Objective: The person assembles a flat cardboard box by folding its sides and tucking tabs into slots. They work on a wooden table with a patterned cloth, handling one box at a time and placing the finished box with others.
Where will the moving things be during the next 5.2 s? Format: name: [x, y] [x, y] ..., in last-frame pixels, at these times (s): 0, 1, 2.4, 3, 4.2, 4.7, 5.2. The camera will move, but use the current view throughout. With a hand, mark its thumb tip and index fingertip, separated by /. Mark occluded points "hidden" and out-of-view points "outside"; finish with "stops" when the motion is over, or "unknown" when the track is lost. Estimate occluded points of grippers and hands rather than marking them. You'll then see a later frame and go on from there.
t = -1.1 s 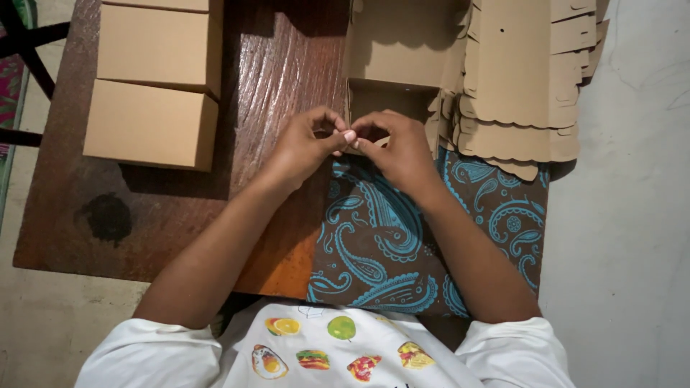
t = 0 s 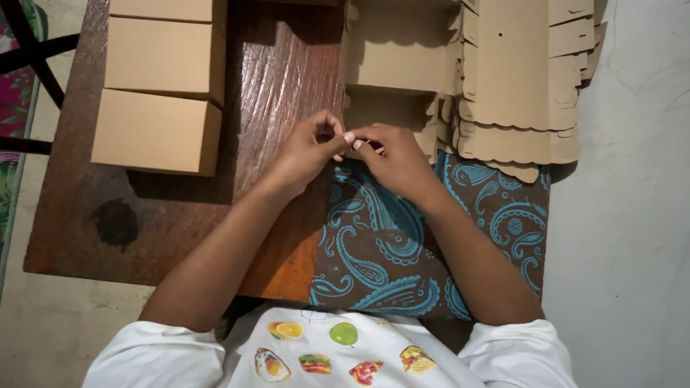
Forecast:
brown cardboard box with scalloped lid: [392, 88] [404, 88] [383, 90] [376, 102] [364, 105] stops
left hand: [352, 137]/[342, 137] [349, 139]/[342, 138] [332, 115]/[317, 100] [310, 98]/[309, 64] [328, 140]/[322, 70] [332, 141]/[321, 72] [331, 154]/[322, 73]
right hand: [354, 144]/[342, 136] [351, 157]/[343, 146] [424, 85]/[431, 65] [427, 109]/[419, 74] [422, 106]/[404, 87] [422, 110]/[401, 91] [428, 114]/[402, 93]

